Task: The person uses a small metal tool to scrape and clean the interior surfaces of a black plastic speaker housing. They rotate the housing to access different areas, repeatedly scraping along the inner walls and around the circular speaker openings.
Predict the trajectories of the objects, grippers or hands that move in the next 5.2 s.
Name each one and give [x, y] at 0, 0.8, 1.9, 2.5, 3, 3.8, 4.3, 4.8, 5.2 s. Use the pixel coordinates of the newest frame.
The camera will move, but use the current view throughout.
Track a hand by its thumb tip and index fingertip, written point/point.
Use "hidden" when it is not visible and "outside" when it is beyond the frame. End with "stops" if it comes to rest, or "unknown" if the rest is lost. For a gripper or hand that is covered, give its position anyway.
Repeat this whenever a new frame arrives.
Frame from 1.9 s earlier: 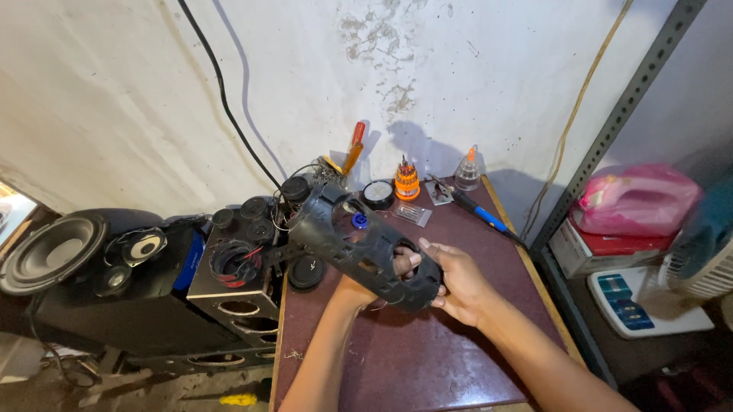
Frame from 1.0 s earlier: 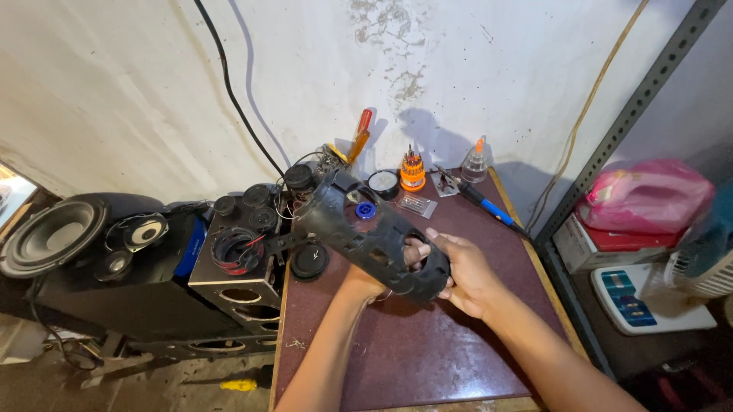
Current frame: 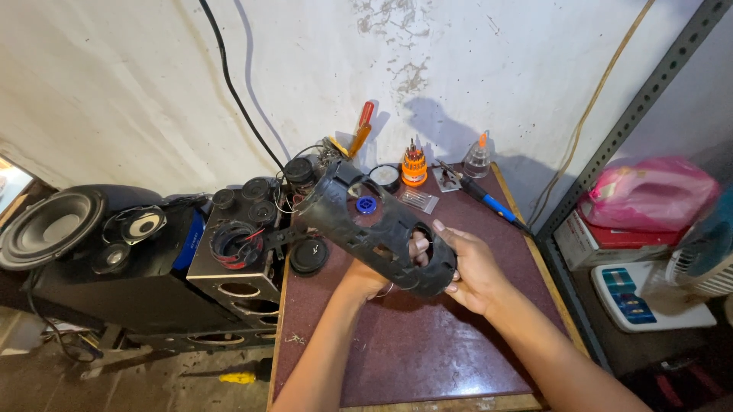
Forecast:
left hand: [325, 258]/[352, 239] [325, 202]/[368, 180] [295, 211]/[378, 178] [327, 218]/[380, 183] [346, 218]/[392, 190] [358, 215]/[392, 194] [319, 202]/[389, 183] stops
right hand: [430, 219]/[424, 242] [439, 219]/[438, 245] [426, 242]/[418, 259] [404, 262]/[397, 259] [403, 262]/[399, 269] [414, 265]/[406, 266] [419, 254]/[417, 250] [436, 232]/[436, 245] [422, 245]/[432, 255]

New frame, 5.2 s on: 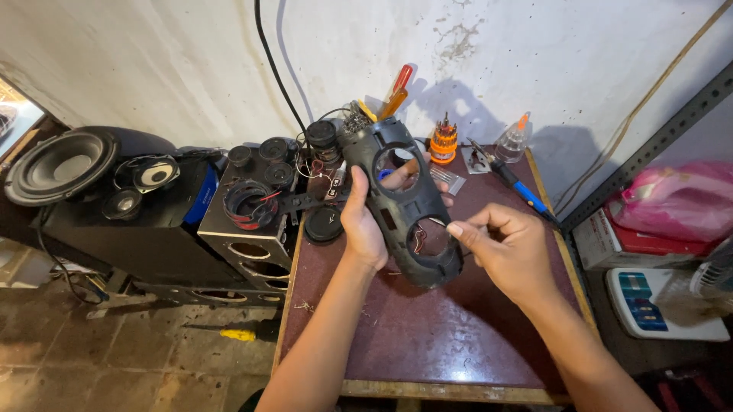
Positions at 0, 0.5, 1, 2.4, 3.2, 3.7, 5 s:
black plastic speaker housing: [402, 203] [413, 215] [418, 218] [409, 213] [410, 213] [419, 221] [413, 213]
left hand: [355, 168]/[430, 156] [418, 172]/[447, 176] [431, 170]/[450, 180] [417, 166]/[438, 175] [401, 170]/[423, 166] [415, 174]/[441, 194] [417, 167]/[437, 174]
right hand: [454, 224]/[463, 236] [452, 266]/[455, 269] [441, 266]/[447, 275] [450, 246]/[447, 246] [443, 252]/[446, 250] [461, 276]/[445, 261] [462, 230]/[459, 244]

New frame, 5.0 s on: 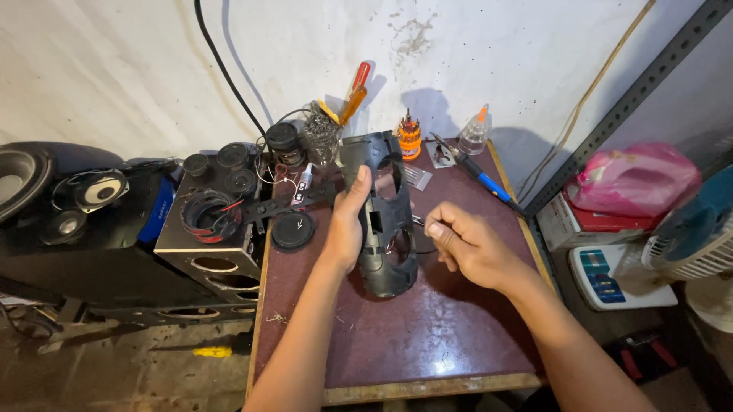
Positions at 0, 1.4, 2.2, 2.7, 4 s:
black plastic speaker housing: [381, 214] [386, 225] [383, 215] [382, 200] [426, 238]
left hand: [381, 167]/[403, 172] [399, 163]/[421, 204] [353, 160]/[406, 180] [330, 175]/[397, 152] [442, 254]/[444, 212]
right hand: [432, 226]/[430, 240] [403, 271]/[421, 278] [449, 221]/[450, 237] [428, 229]/[426, 209] [450, 220]/[449, 214]

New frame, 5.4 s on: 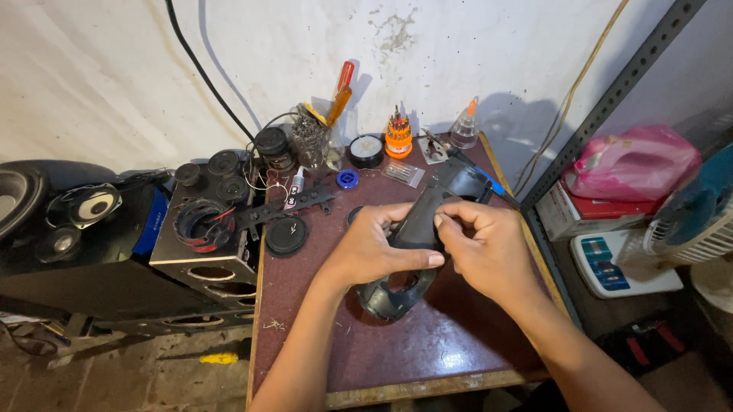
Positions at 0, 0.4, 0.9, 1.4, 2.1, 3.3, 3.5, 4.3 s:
black plastic speaker housing: [421, 238] [419, 238] [415, 235] [418, 236] [419, 237] [415, 233] [414, 234] [411, 226]
left hand: [437, 264]/[438, 211] [435, 260]/[435, 209] [433, 255]/[433, 210] [436, 258]/[436, 209] [440, 258]/[439, 207] [433, 252]/[432, 213] [428, 249]/[428, 210] [416, 235]/[417, 195]
right hand: [442, 220]/[431, 226] [447, 219]/[431, 218] [459, 205]/[448, 201] [444, 217]/[432, 210] [443, 217]/[432, 213] [471, 195]/[465, 189] [491, 183]/[485, 178] [487, 202]/[483, 236]

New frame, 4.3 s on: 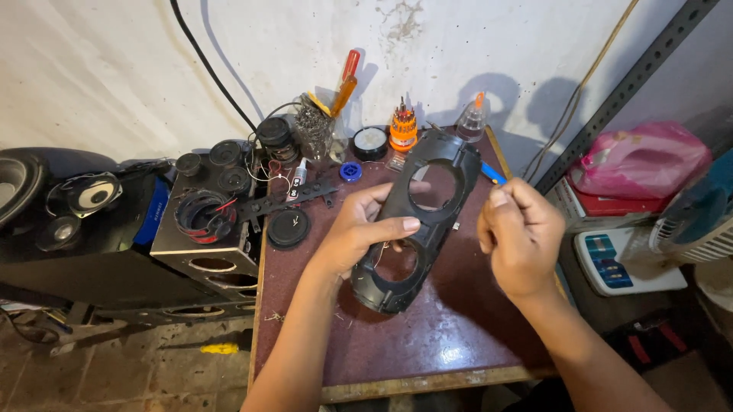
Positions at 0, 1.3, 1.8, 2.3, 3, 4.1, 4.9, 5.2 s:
black plastic speaker housing: [416, 221] [423, 223] [433, 229] [429, 230] [407, 234] [412, 246] stops
left hand: [421, 229]/[423, 189] [440, 243]/[438, 195] [453, 252]/[451, 206] [452, 249]/[448, 202] [418, 229]/[418, 203] [419, 252]/[431, 218] [427, 266]/[431, 216] [430, 267]/[435, 215]
right hand: [494, 197]/[490, 232] [457, 208]/[447, 201] [455, 200]/[447, 196] [452, 199]/[447, 201] [489, 186]/[479, 187] [466, 182]/[462, 180] [443, 224]/[442, 223] [433, 233]/[428, 231]

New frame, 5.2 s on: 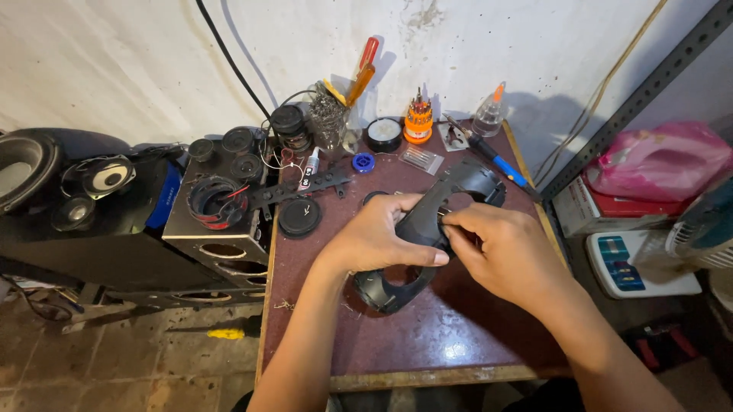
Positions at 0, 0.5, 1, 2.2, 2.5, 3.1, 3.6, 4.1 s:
black plastic speaker housing: [427, 236] [427, 237] [427, 217] [423, 221] [424, 221] [477, 239] [479, 262] [458, 252]
left hand: [446, 262]/[452, 209] [444, 264]/[452, 209] [442, 248]/[443, 198] [440, 248]/[428, 212] [445, 242]/[436, 205] [423, 185]/[419, 145] [443, 218]/[429, 222] [425, 208]/[418, 211]
right hand: [449, 227]/[444, 225] [447, 229]/[446, 227] [501, 184]/[505, 176] [452, 193]/[442, 172] [454, 193]/[443, 173] [459, 194]/[441, 212] [449, 227]/[429, 248] [441, 219]/[428, 222]

